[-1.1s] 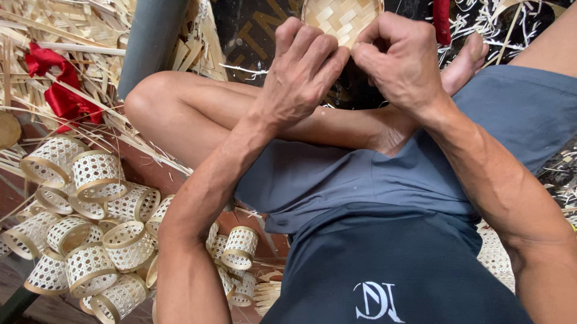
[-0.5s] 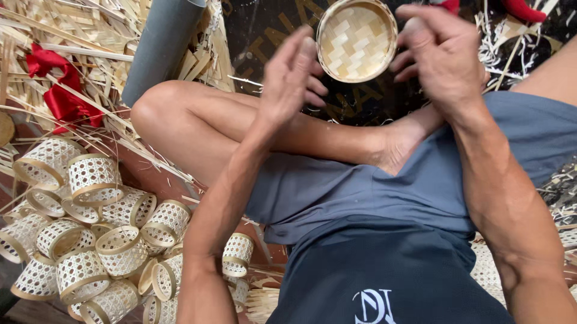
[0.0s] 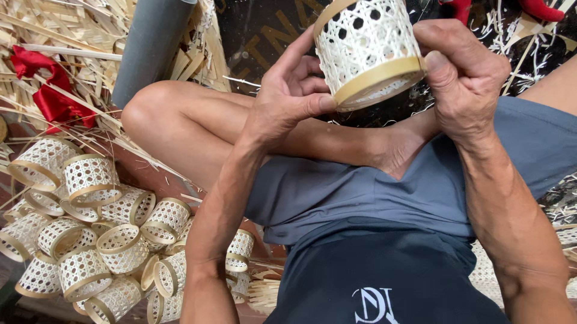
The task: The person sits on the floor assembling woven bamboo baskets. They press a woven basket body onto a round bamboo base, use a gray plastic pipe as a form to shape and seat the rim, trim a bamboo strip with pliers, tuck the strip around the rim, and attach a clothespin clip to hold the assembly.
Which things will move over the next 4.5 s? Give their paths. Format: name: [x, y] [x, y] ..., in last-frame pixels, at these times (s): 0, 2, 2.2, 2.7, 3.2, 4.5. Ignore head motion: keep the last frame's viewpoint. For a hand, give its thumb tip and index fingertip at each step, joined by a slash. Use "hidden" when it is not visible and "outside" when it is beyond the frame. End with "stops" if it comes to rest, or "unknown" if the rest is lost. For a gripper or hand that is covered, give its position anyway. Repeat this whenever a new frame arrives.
small woven bamboo basket: [370, 50] [363, 73] [367, 85] [384, 95] [399, 90] [404, 79]
wide gray plastic pipe: [151, 50] hidden [479, 187] [414, 147] [415, 134] [425, 114]
left hand: [330, 97]/[314, 20] [340, 78]/[340, 47] [335, 114]/[330, 87] [377, 140]/[355, 82] [399, 128]/[381, 66] [407, 128]/[385, 57]

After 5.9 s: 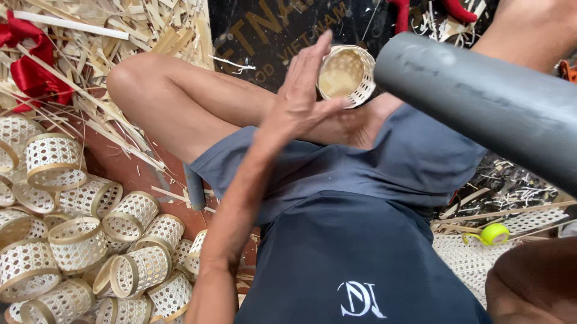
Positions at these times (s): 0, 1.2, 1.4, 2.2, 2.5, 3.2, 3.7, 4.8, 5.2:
small woven bamboo basket: [346, 76] [380, 74] [382, 70] [377, 80] [376, 82] [369, 78] [363, 83] stops
wide gray plastic pipe: [487, 108] [405, 98] [401, 88] [412, 107] [410, 106] [428, 97] [434, 136] [379, 104] [475, 121]
left hand: [342, 104]/[333, 39] [363, 70]/[368, 50] [365, 75]/[364, 51] [372, 66]/[380, 54] [372, 67]/[381, 56] [361, 80]/[357, 53] [348, 76]/[351, 63] [352, 80]/[354, 66] [347, 84]/[351, 62]
right hand: [472, 191]/[523, 137] [400, 115]/[417, 72] [394, 105]/[426, 59] [392, 113]/[415, 78] [399, 127]/[411, 88] [425, 132]/[449, 79] [445, 179]/[487, 118] [370, 134]/[378, 91] [452, 204]/[482, 166]

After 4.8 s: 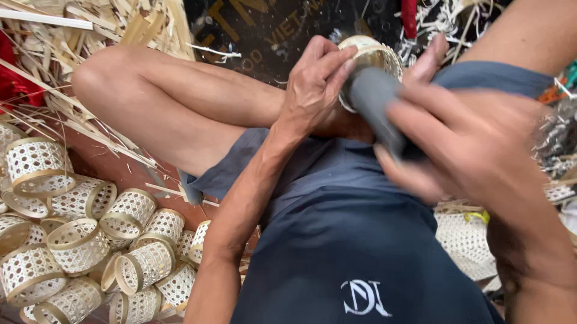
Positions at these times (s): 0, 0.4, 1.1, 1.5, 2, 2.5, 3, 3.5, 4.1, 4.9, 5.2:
small woven bamboo basket: [370, 70] [367, 71] [342, 73] [342, 71] [346, 70] [357, 75] [361, 72] [354, 75] [354, 75] [346, 75] [346, 78]
wide gray plastic pipe: [383, 110] [492, 114] [369, 131] [352, 108] [366, 109] [407, 129] [377, 112] [459, 136] [373, 102] [464, 147] [415, 144]
left hand: [352, 63]/[354, 47] [347, 69]/[350, 43] [319, 79]/[323, 59] [321, 74]/[326, 55] [328, 66]/[333, 49] [338, 74]/[342, 59] [340, 74]/[343, 55] [344, 59]/[351, 42] [331, 80]/[335, 63] [333, 72]/[337, 53] [323, 81]/[325, 65]
right hand: [373, 142]/[383, 97] [460, 205]/[497, 166] [372, 160]/[390, 112] [335, 140]/[351, 91] [372, 143]/[391, 92] [417, 172]/[456, 126] [368, 149]/[383, 109] [440, 187]/[486, 136] [344, 139]/[369, 74] [427, 206]/[474, 169] [411, 184]/[455, 139]

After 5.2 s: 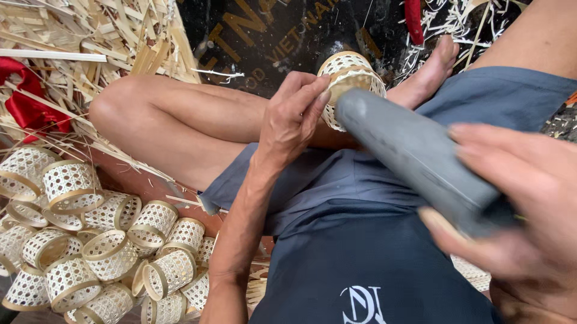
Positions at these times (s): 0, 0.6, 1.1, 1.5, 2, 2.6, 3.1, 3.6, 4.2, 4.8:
small woven bamboo basket: [350, 88] [352, 84] [364, 81] [368, 83] [284, 56] [295, 80] [291, 84] [278, 75] [307, 46] [316, 58]
wide gray plastic pipe: [422, 160] [361, 134] [417, 141] [388, 139] outside hidden hidden hidden hidden hidden
left hand: [326, 93]/[328, 77] [329, 90]/[331, 74] [347, 83]/[352, 63] [346, 86]/[353, 67] [248, 53]/[268, 34] [275, 71]/[302, 55] [272, 72]/[297, 52] [260, 82]/[287, 64] [285, 63]/[276, 43] [286, 75]/[280, 59]
right hand: [421, 201]/[464, 157] [356, 174]/[372, 131] [428, 190]/[463, 150] [366, 166]/[384, 113] [413, 125]/[437, 74] [421, 119]/[432, 78] [417, 92]/[418, 64] outside [335, 32]/[332, 15] [345, 46]/[347, 38]

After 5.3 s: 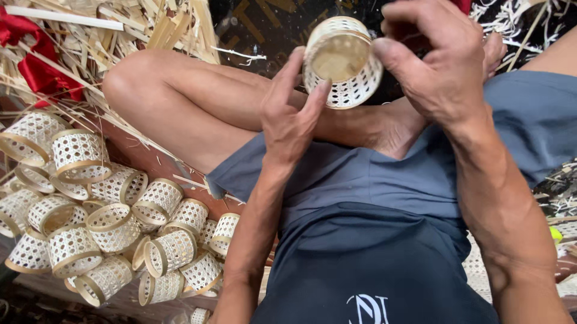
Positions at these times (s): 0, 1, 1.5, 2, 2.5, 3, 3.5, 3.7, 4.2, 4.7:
small woven bamboo basket: [343, 63] [384, 124] [389, 117] [363, 63] [367, 60] [367, 62] [367, 63] [366, 63] [366, 62] [363, 43]
left hand: [322, 82]/[299, 48] [348, 127]/[335, 95] [342, 117]/[355, 83] [343, 40]/[340, 37] [346, 35]/[356, 16] [360, 37]/[358, 18] [347, 46]/[343, 29] [349, 40]/[348, 29] [338, 82]/[331, 66] [316, 65]/[312, 49]
right hand: [388, 45]/[395, 25] [429, 83]/[433, 82] [443, 83]/[447, 81] [384, 39]/[389, 31] [385, 35]/[389, 30] [374, 29]/[382, 23] [385, 33]/[387, 17] [377, 28]/[378, 19] [393, 78]/[405, 63] outside

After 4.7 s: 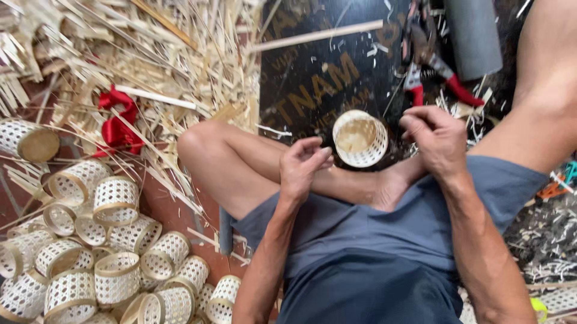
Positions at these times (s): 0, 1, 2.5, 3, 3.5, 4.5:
narrow gray plastic pipe: [225, 231] [225, 231] [225, 231] [225, 231] [225, 231] [226, 214]
thin flat bamboo strip: [316, 36] [317, 11] [320, 16] stops
long flat bamboo strip: hidden hidden hidden hidden outside [413, 34]
left hand: [326, 149]/[323, 138] [322, 139]/[324, 132] [328, 135]/[330, 130] [333, 132]/[336, 126] [320, 128]/[322, 120] [231, 210]/[215, 200]
right hand: [399, 115]/[399, 111] [344, 2]/[351, 3] unknown

